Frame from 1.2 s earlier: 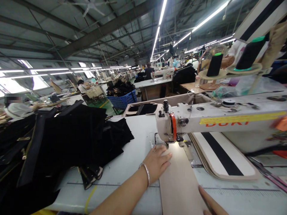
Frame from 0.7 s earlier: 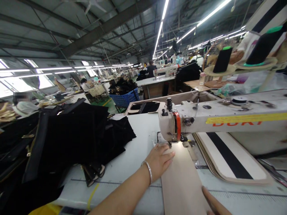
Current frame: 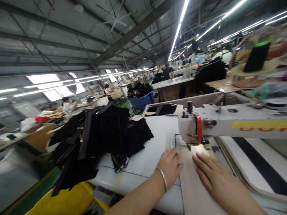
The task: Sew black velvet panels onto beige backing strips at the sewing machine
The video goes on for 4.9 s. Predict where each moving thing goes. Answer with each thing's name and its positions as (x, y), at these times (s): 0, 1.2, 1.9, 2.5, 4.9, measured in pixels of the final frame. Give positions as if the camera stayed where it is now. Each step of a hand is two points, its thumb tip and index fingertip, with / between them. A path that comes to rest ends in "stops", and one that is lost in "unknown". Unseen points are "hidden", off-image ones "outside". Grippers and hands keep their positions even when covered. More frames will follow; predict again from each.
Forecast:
black velvet zipper panel: (102, 130) (115, 124) (178, 190) (181, 187) (180, 179)
beige backing strip: (200, 188) (198, 177) (210, 196) (211, 195) (213, 192)
left hand: (185, 168)/(183, 156) (113, 148)/(121, 136) (181, 156)/(182, 152) (187, 153)/(187, 153) (203, 201)/(208, 182)

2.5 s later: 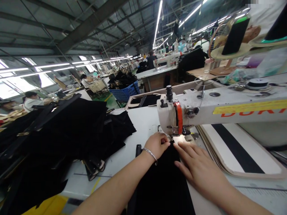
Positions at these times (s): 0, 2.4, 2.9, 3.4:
black velvet zipper panel: (161, 184) (159, 179) (157, 162) (155, 148)
beige backing strip: (191, 185) (192, 183) (188, 167) (183, 153)
left hand: (169, 144)/(168, 144) (183, 195)/(188, 173) (180, 189)/(184, 171) (178, 187)/(183, 183)

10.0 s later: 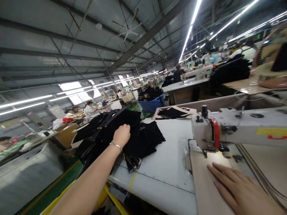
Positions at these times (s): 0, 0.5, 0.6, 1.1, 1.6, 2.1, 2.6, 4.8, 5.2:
black velvet zipper panel: (125, 122) (184, 179) (184, 181) (194, 202) (195, 197) (196, 196) (196, 195) (192, 175) (189, 163)
beige backing strip: (215, 188) (226, 205) (227, 205) (235, 214) (234, 209) (235, 209) (233, 209) (229, 191) (224, 179)
left hand: (127, 131)/(130, 127) (189, 153)/(189, 147) (189, 151)/(185, 144) (200, 161)/(200, 160) (201, 158)/(199, 157) (202, 159)/(203, 159) (205, 169)/(210, 165) outside (216, 213)/outside
right hand: (215, 187)/(209, 168) (217, 180)/(208, 164) (217, 180)/(208, 164) (217, 179)/(210, 163) (213, 181)/(208, 161) (213, 179)/(209, 162) (214, 178)/(209, 162) unknown

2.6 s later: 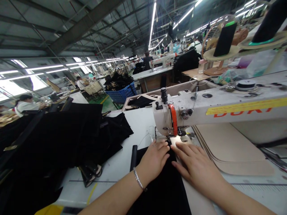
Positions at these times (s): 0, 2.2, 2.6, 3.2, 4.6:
black velvet zipper panel: (161, 185) (157, 167) (154, 155) (152, 137) (149, 123)
beige backing strip: (189, 185) (186, 171) (183, 161) (178, 146) (175, 138)
left hand: (169, 155)/(172, 150) outside (176, 199)/(183, 197) (170, 165)/(176, 165) (165, 141)/(169, 143)

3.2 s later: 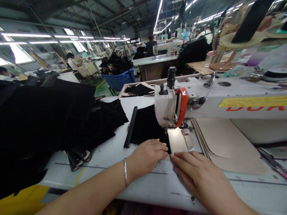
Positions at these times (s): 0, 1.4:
black velvet zipper panel: (148, 127) (146, 112)
beige backing strip: (175, 139) (172, 131)
left hand: (164, 156)/(170, 157) (162, 132)/(165, 135)
right hand: (179, 169)/(171, 159) (173, 146)/(169, 136)

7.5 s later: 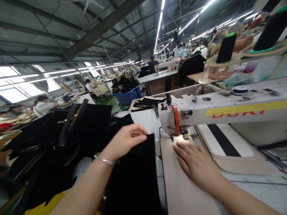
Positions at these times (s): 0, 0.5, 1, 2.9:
black velvet zipper panel: (134, 176) (165, 179) (164, 179) (160, 166)
beige backing strip: (184, 182) (192, 178) (192, 179) (189, 170)
left hand: (146, 140)/(147, 137) (169, 142)/(170, 143) (172, 149)/(175, 147) (179, 179)/(182, 162)

